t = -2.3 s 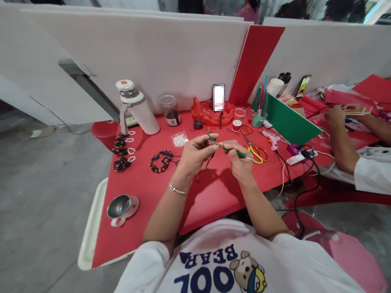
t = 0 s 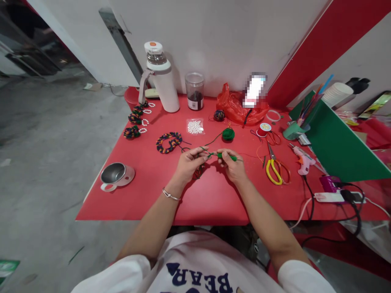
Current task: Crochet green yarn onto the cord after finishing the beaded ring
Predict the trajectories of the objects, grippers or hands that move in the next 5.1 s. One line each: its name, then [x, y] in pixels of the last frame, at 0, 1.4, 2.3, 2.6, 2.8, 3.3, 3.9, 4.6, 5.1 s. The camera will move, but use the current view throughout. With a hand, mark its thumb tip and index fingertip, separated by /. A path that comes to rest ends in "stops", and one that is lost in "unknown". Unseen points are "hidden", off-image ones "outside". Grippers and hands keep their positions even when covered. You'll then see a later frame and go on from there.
green-handled crochet hook: [226, 156] [224, 157] [228, 157] [229, 159] [229, 159] [230, 160] [230, 161] [222, 168] [221, 170]
right hand: [222, 152]/[218, 152] [228, 150]/[218, 154] [220, 155]/[216, 155] [221, 156]/[217, 157] [220, 158]/[216, 159] [219, 158]/[214, 159] [218, 159]/[213, 159] [212, 165]/[207, 164] [211, 165]/[205, 162]

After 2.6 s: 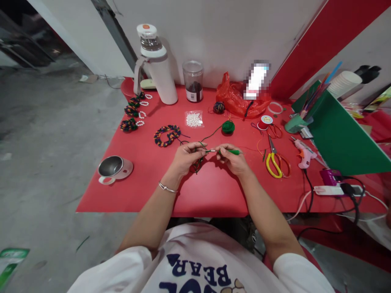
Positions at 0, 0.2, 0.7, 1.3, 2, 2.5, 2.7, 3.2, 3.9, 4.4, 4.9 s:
green-handled crochet hook: [228, 151] [228, 152] [228, 153] [229, 154] [221, 161] [220, 163] [222, 163] [227, 158] [230, 157] [230, 154] [227, 152]
right hand: [220, 148]/[216, 150] [219, 150]/[215, 152] [217, 151]/[213, 152] [216, 151]/[212, 152] [210, 157]/[205, 156] [209, 158]/[203, 155] [209, 159]/[204, 157] [212, 158]/[209, 156] [215, 155]/[212, 157] [218, 152]/[214, 152] [219, 150]/[215, 150]

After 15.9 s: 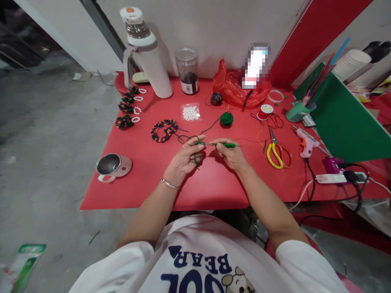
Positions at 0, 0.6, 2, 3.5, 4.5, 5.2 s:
green-handled crochet hook: [226, 145] [226, 145] [224, 146] [223, 144] [220, 150] [226, 144]
right hand: [215, 143]/[212, 143] [217, 143]/[213, 143] [219, 146]/[214, 147] [218, 143]/[213, 142] [209, 146]/[207, 146] [222, 139]/[217, 143]

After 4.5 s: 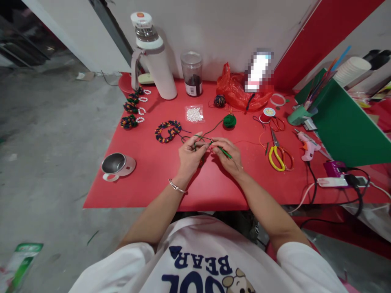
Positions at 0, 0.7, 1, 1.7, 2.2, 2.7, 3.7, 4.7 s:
green-handled crochet hook: [224, 151] [230, 146] [230, 146] [233, 145] [232, 145] [233, 144] [235, 146] [227, 158]
left hand: [211, 146]/[203, 133] [211, 148]/[208, 138] [210, 149]/[208, 139] [211, 151]/[209, 139] [213, 151]/[211, 139] [211, 151]/[210, 140] [210, 149]/[207, 140] [208, 149]/[207, 142]
right hand: [214, 148]/[211, 147] [227, 141]/[221, 145] [228, 141]/[221, 146] [231, 139]/[224, 145] [231, 139]/[223, 145] [231, 140]/[225, 146] [226, 143]/[221, 150] [213, 157]/[207, 152]

